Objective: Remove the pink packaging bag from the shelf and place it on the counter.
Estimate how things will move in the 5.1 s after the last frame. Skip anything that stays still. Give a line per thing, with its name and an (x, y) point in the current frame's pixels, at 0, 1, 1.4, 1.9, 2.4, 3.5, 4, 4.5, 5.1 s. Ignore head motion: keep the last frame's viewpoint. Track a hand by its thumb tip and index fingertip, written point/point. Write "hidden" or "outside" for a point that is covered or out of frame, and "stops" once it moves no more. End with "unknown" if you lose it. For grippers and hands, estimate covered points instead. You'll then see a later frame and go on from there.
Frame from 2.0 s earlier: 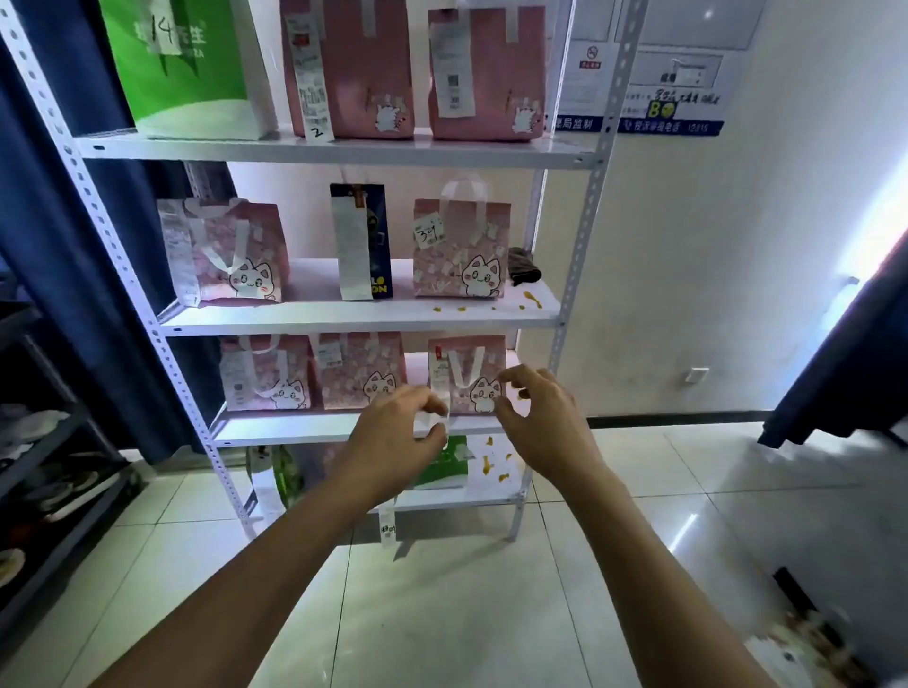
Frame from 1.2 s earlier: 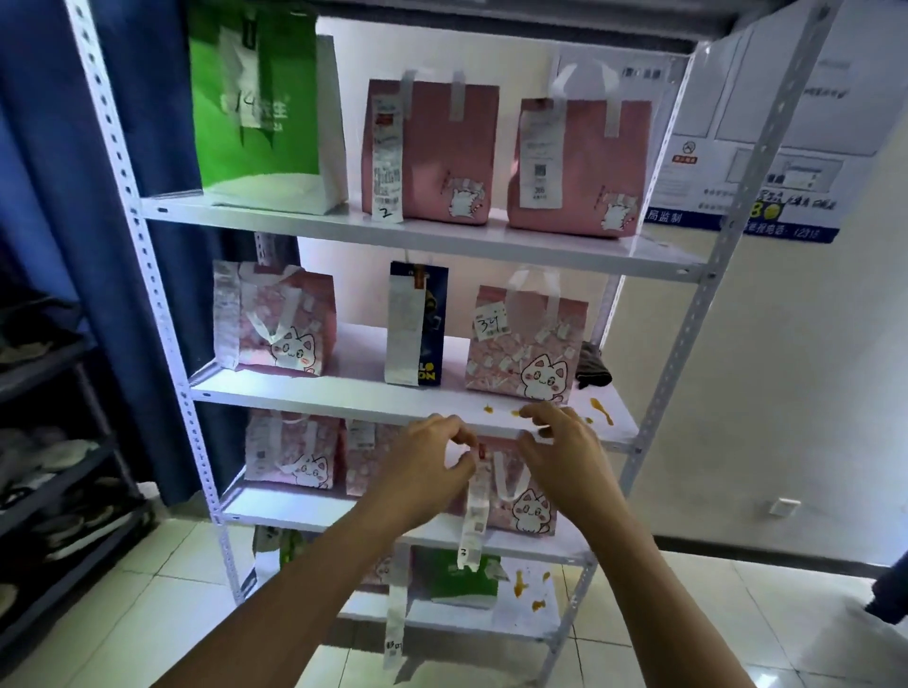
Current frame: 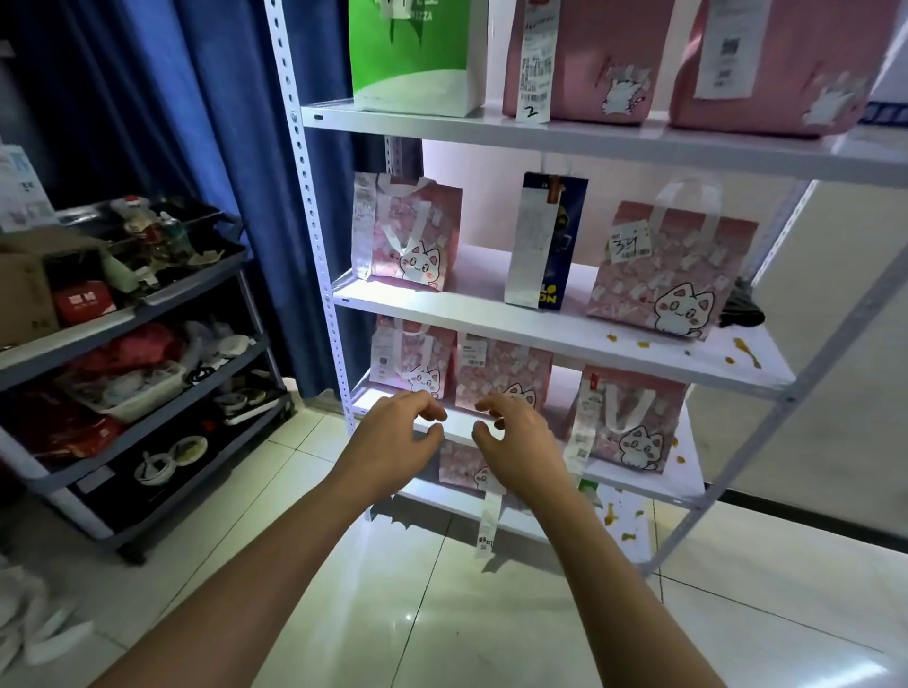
pink cat-print bag with long receipt: (463, 467) (463, 467) (463, 467) (463, 467) (459, 464) (441, 475) (425, 456) (464, 439) (826, 565)
left hand: (439, 423)/(445, 416) (443, 468)/(446, 459) (448, 506)/(448, 487) (439, 492)/(431, 477) (440, 477)/(440, 466) (412, 511)/(415, 501) (399, 502)/(407, 486) (449, 467)/(464, 454) (726, 528)/(741, 516)
right hand: (475, 422)/(475, 404) (479, 465)/(480, 458) (476, 492)/(481, 482) (493, 503)/(502, 494) (490, 496)/(500, 480) (470, 534)/(485, 521) (470, 530)/(489, 523) (527, 537)/(568, 530) outside

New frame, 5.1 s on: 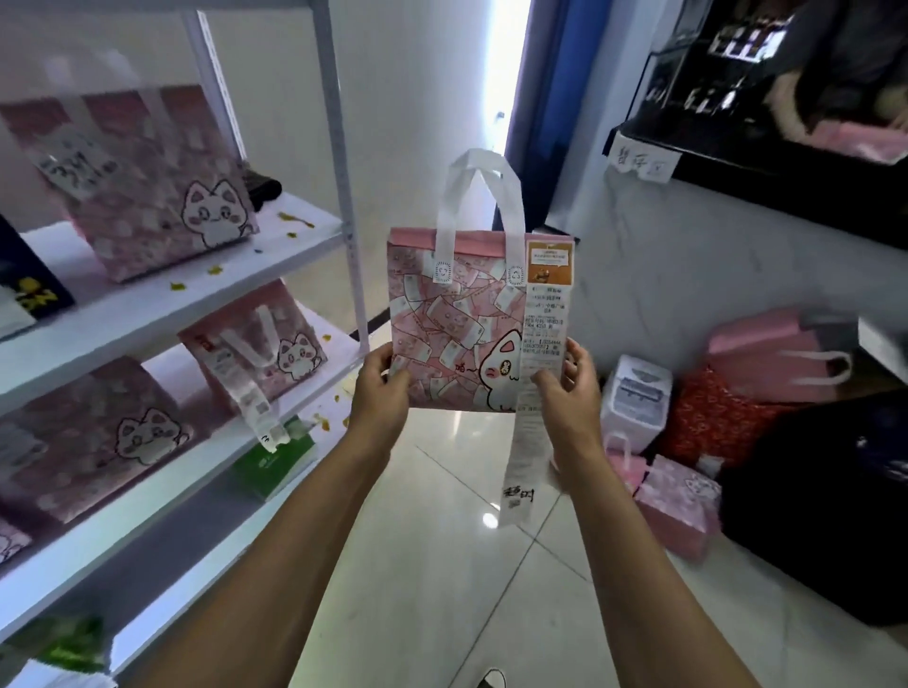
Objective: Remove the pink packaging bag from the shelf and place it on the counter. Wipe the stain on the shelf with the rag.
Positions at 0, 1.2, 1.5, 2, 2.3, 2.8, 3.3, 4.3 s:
pink cat-print bag with long receipt: (475, 321) (633, 138) (656, 116) (679, 100) (682, 101) (682, 102) (665, 110) (665, 110)
left hand: (412, 353)/(409, 337) (588, 142)/(592, 131) (611, 119)/(618, 109) (648, 102)/(654, 88) (651, 106)/(660, 90) (645, 107)/(650, 90) (647, 100)/(654, 90) (529, 134)/(518, 128)
right hand: (543, 367)/(565, 338) (669, 153)/(686, 139) (687, 133)/(704, 121) (712, 110)/(728, 99) (714, 112)/(726, 102) (711, 110)/(723, 102) (715, 101)/(730, 94) (538, 128)/(531, 118)

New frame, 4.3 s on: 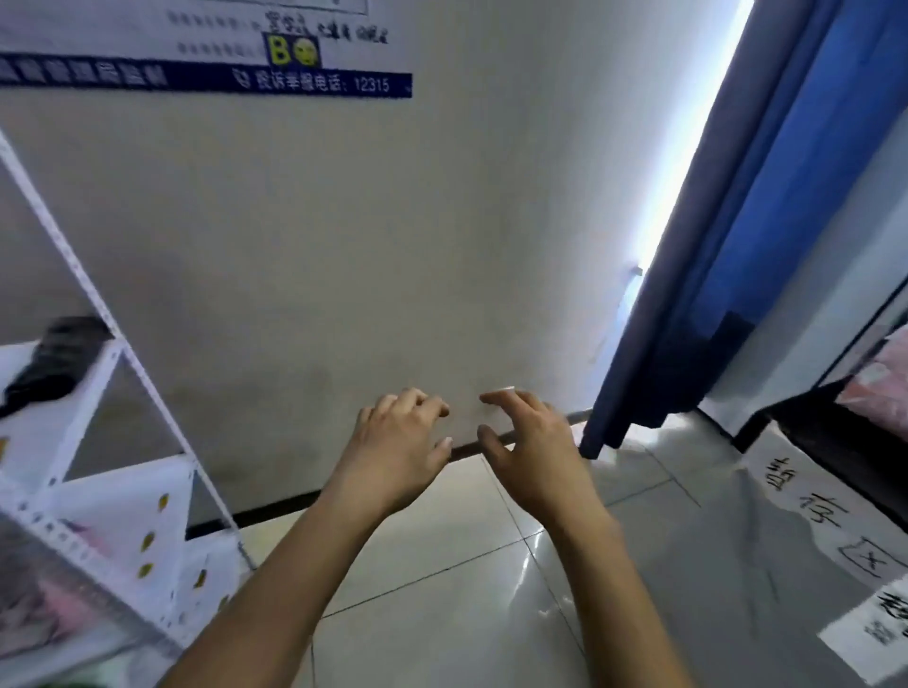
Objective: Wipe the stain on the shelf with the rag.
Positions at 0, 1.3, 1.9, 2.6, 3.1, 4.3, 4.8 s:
dark gray rag with yellow trim: (60, 360) (60, 360) (60, 360) (60, 360) (53, 345) (68, 247) outside
left hand: (451, 430)/(448, 402) (37, 526)/(46, 495) (132, 371)/(120, 359) (101, 378)/(68, 363) (115, 397)/(85, 399) outside outside
right hand: (480, 424)/(481, 392) (75, 521)/(69, 492) (161, 374)/(149, 362) (21, 331)/(31, 317) (41, 382)/(25, 365) (82, 259)/(27, 233) outside

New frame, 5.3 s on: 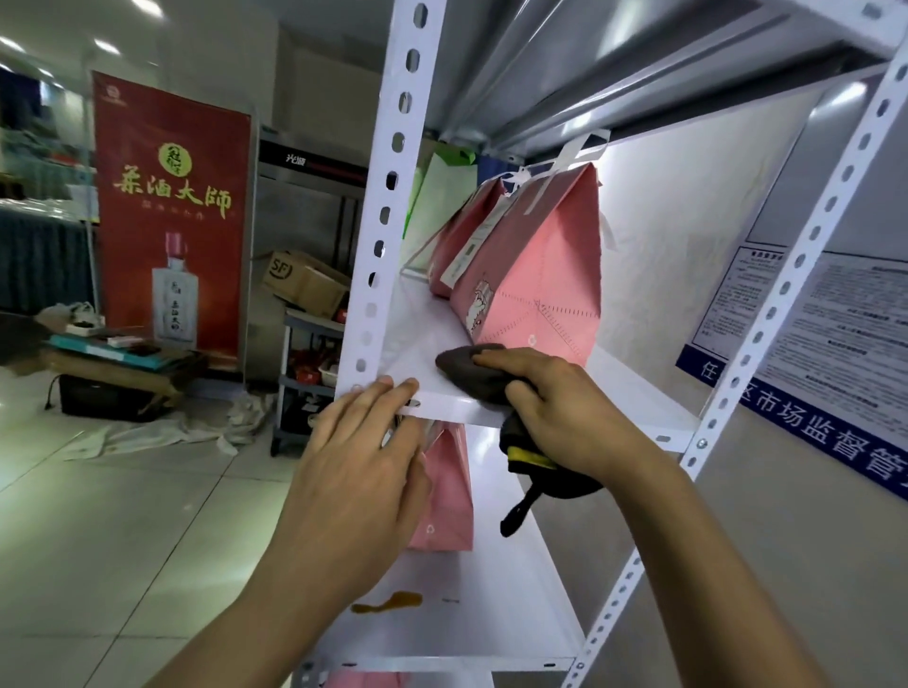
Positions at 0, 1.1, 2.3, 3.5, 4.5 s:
dark gray rag with yellow trim: (519, 420) (614, 442) (553, 431) (618, 524) (420, 635)
left hand: (415, 460)/(415, 455) (422, 465)/(420, 459) (424, 469)/(417, 464) (427, 503)/(421, 465) outside/(353, 661)
right hand: (516, 381)/(474, 353) (627, 401)/(587, 384) (560, 401)/(522, 386) (646, 547)/(624, 474) (415, 669)/(397, 612)

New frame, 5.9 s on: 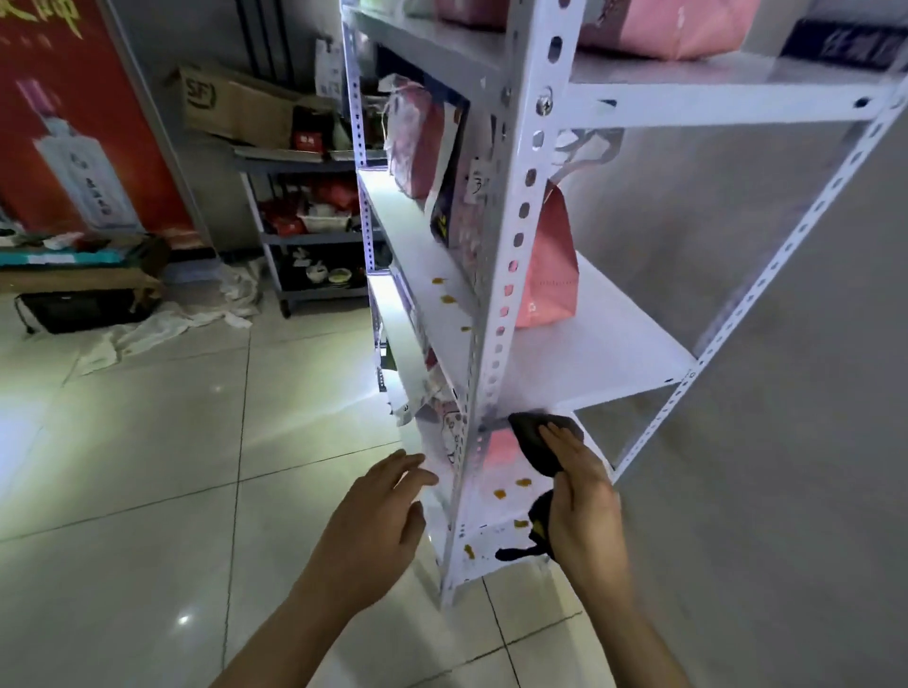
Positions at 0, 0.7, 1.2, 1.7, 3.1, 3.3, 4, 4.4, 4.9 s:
dark gray rag with yellow trim: (543, 468) (373, 384) (412, 278) (432, 285) (486, 377) (484, 394) (438, 359) (435, 305) (430, 364)
left hand: (415, 504)/(436, 479) (312, 395)/(330, 373) (353, 315)/(368, 293) (388, 267)/(406, 253) (395, 287)/(412, 266) (395, 288)/(413, 266) (397, 286)/(416, 258) (394, 286)/(413, 257) (403, 309)/(417, 274)
right hand: (573, 477)/(544, 428) (398, 392)/(384, 347) (407, 278)/(409, 249) (400, 275)/(427, 256) (462, 365)/(516, 353) (469, 378)/(520, 373) (424, 342)/(465, 324) (418, 293)/(443, 270) (419, 352)/(450, 327)

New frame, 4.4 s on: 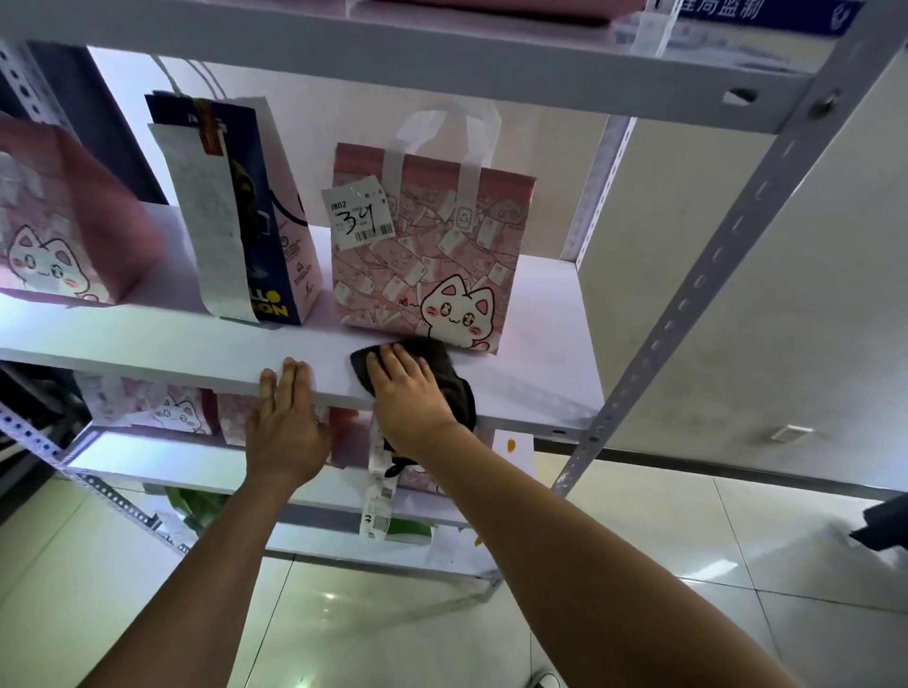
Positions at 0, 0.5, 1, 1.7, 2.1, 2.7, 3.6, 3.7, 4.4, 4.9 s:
dark gray rag with yellow trim: (418, 386) (525, 433) (625, 532) (761, 493) (734, 407) (670, 409) (523, 450) (523, 428) (492, 400) (514, 397)
left hand: (322, 417)/(299, 366) (388, 425)/(354, 377) (544, 509)/(538, 463) (685, 495)/(672, 473) (664, 416)/(650, 400) (666, 471)/(644, 460) (571, 513)/(540, 498) (574, 512)/(541, 498) (576, 506)/(541, 497) (574, 501)/(541, 492)
right hand: (384, 394)/(377, 346) (494, 437)/(492, 387) (651, 536)/(613, 476) (776, 487)/(736, 447) (744, 402)/(708, 380) (667, 399)/(644, 405) (540, 472)/(510, 462) (541, 445)/(510, 434) (487, 407)/(464, 399) (512, 405)/(490, 398)

